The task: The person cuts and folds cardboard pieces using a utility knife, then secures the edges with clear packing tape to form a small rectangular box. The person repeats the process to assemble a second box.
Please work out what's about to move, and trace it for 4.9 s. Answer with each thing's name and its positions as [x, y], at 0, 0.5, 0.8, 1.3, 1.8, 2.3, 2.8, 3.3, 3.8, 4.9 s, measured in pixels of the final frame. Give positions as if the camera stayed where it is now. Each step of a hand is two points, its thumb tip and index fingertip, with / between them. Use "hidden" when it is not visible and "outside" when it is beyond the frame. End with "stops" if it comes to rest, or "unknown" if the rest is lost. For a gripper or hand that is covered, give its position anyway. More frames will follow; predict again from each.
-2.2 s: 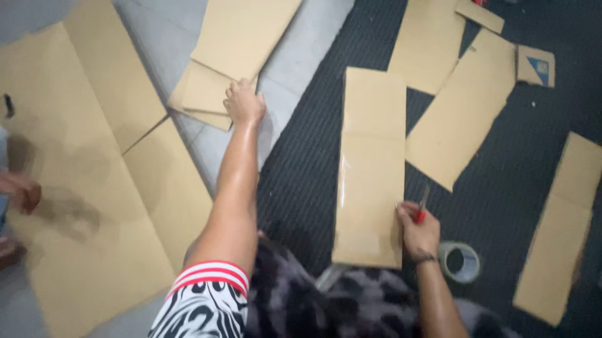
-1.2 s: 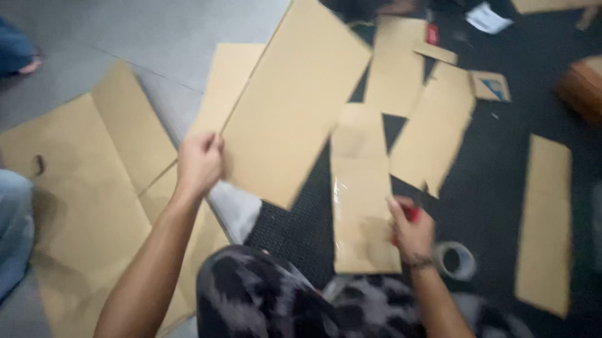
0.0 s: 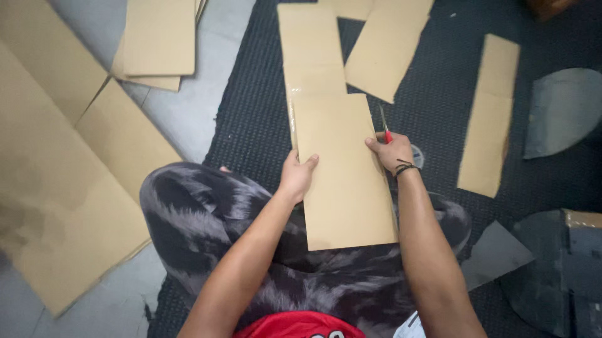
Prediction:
flat cardboard panel: [343, 171] [343, 177] [341, 180] [341, 180] [341, 178] [342, 175] [404, 48] [423, 94] [438, 87] [434, 91]
red utility knife: [387, 133] [385, 139] [361, 122] [356, 117] [355, 114] [363, 118] [524, 80] [455, 105] [472, 108] [475, 97]
left hand: [317, 156]/[313, 151] [314, 164]/[305, 150] [314, 165]/[303, 149] [313, 164]/[303, 149] [314, 161]/[304, 145] [317, 158]/[310, 140] [364, 57]/[353, 32] [483, 47]/outside [470, 58]/[482, 50] [472, 57]/[477, 57]
right hand: [366, 142]/[374, 140] [368, 144]/[385, 134] [359, 130]/[362, 122] [354, 128]/[360, 115] [355, 125]/[359, 114] [364, 129]/[366, 127] [498, 88]/[520, 81] [431, 103]/[448, 100] [457, 112]/[473, 100] [463, 100]/[474, 97]

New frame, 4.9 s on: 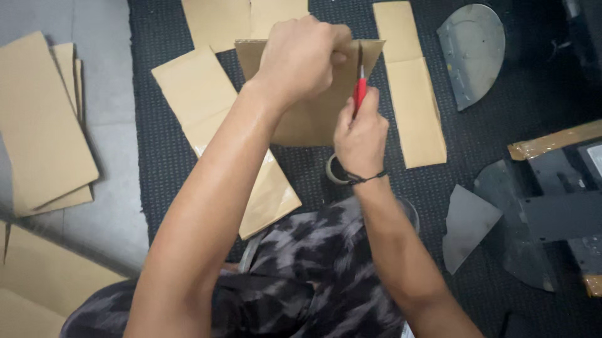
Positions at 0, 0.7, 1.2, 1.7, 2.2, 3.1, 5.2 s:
flat cardboard panel: [310, 111] [313, 99] [312, 92] [312, 90] [312, 88] [309, 107] hidden
red utility knife: [360, 92] [351, 107] [339, 126] [325, 155] [378, 167] [359, 92] [328, 151]
roll of clear packing tape: [337, 170] [337, 170] [337, 170] [337, 170] [386, 164] [389, 172] [389, 172]
left hand: [335, 57]/[339, 55] [336, 53]/[333, 49] [334, 40]/[337, 27] unknown
right hand: [350, 99]/[359, 92] [342, 115]/[350, 110] [335, 138]/[342, 132] [327, 169]/[332, 162] [388, 171]/[386, 168] [346, 102]/[360, 83] [320, 157]/[332, 154]

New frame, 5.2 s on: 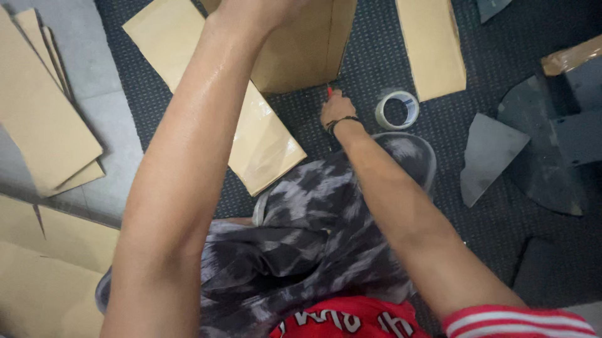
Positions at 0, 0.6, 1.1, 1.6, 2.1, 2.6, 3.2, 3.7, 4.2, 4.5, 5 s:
flat cardboard panel: hidden hidden [105, 66] [134, 219] [281, 201] [264, 156] [353, 144] [316, 174] [239, 200] [196, 245] [228, 261]
taped cardboard box sleeve: [243, 117] [243, 117] [243, 117] [243, 117] [243, 117] [243, 117] [209, 173] [100, 164] [7, 186] [80, 152] [174, 109]
red utility knife: [330, 92] [350, 67] [297, 91] [353, 66] [298, 138] [308, 126] [385, 143] [427, 158] [365, 142] [265, 42] [296, 79]
long narrow cardboard strip: hidden outside outside [349, 11] [235, 68] stops
right hand: [322, 100]/[335, 94] [339, 67]/[349, 63] [275, 109]/[286, 94] [330, 65]/[336, 74] [283, 159]/[286, 158] [288, 135]/[286, 134] [376, 134]/[364, 138] [376, 171]/[379, 118] [323, 153]/[330, 114] [234, 95]/[223, 61] [230, 116]/[236, 56]

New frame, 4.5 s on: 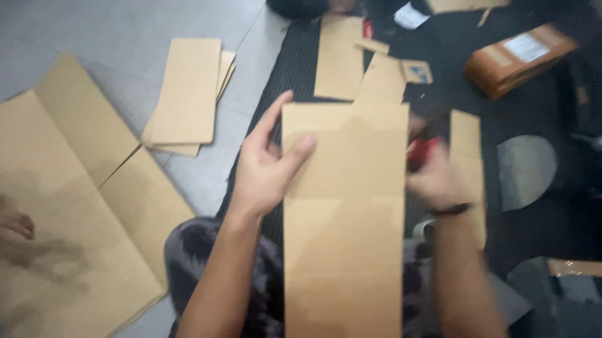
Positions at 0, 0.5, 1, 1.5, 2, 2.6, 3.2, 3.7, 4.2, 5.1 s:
flat cardboard panel: [344, 223] [349, 248] [367, 234] [347, 269] [338, 278] [335, 274] [344, 285] [325, 300] [207, 144] [252, 173]
taped cardboard box sleeve: [318, 142] [357, 152] [335, 121] [325, 167] [325, 167] [325, 167] [336, 178] [306, 182] [322, 147] [319, 143]
red utility knife: [420, 150] [428, 174] [444, 133] [438, 186] [351, 197] [326, 202] [425, 158] [365, 164] [331, 184] [334, 189]
left hand: [315, 140]/[294, 95] [315, 221]/[316, 200] [324, 159]/[337, 160] [319, 200]/[328, 207] [323, 207]/[330, 211] [324, 207]/[328, 219] [319, 226]/[326, 228] [269, 261]/[276, 254] [132, 201]/[110, 189] [315, 170]/[313, 166]
right hand: [381, 164]/[387, 146] [376, 173]/[395, 148] [374, 181]/[378, 157] [404, 192]/[412, 164] [395, 241]/[363, 191] [389, 236]/[348, 195] [414, 178]/[415, 185] [351, 170]/[341, 174] [319, 177]/[328, 179] [326, 194]/[335, 185]

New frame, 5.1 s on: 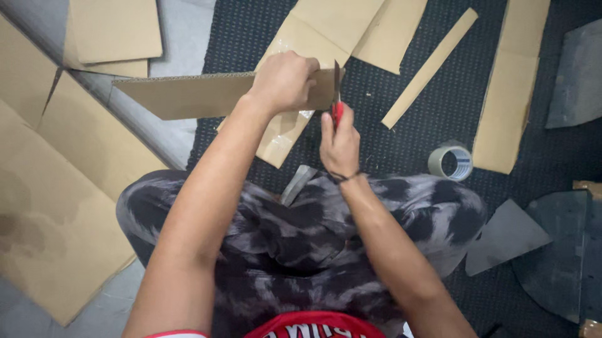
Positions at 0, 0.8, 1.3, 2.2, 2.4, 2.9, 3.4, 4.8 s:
red utility knife: [337, 108] [330, 105] [327, 107] [320, 128] [321, 132] [334, 118] [329, 99] [326, 129]
left hand: [311, 84]/[308, 77] [309, 84]/[307, 76] [307, 81]/[306, 77] [309, 77]/[309, 67] [309, 77]/[310, 64] [306, 77]/[308, 67] [307, 80]/[307, 75] [305, 35]/[308, 28]
right hand: [327, 116]/[338, 102] [322, 115]/[331, 99] [317, 116]/[327, 104] [314, 138]/[324, 130] [314, 140]/[325, 131] [319, 126]/[333, 111] [316, 108]/[328, 99] [317, 126]/[329, 118]

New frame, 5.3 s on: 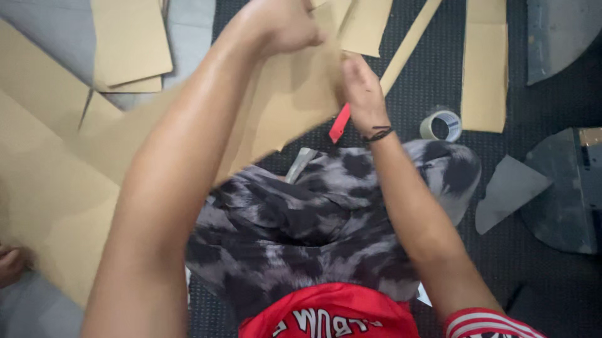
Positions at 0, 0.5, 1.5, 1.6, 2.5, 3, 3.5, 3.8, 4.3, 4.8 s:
flat cardboard panel: [254, 117] [377, 59] outside stops
taped cardboard box sleeve: [300, 39] [300, 39] [291, 95] [295, 105] [265, 16] [277, 10] [292, 30] [290, 32] [293, 40] [298, 29]
small rectangular cardboard end piece: hidden [421, 70] [354, 95] [404, 79] [277, 38] [291, 44] [304, 60] [304, 61] [306, 62] [306, 43]
right hand: [352, 66]/[341, 62] [389, 92]/[395, 92] [341, 114]/[339, 126] [373, 104]/[362, 116] [309, 70]/[296, 29] [310, 79]/[306, 38] [344, 90]/[377, 37] [348, 90]/[378, 45] [351, 85]/[381, 46] [356, 63]/outside

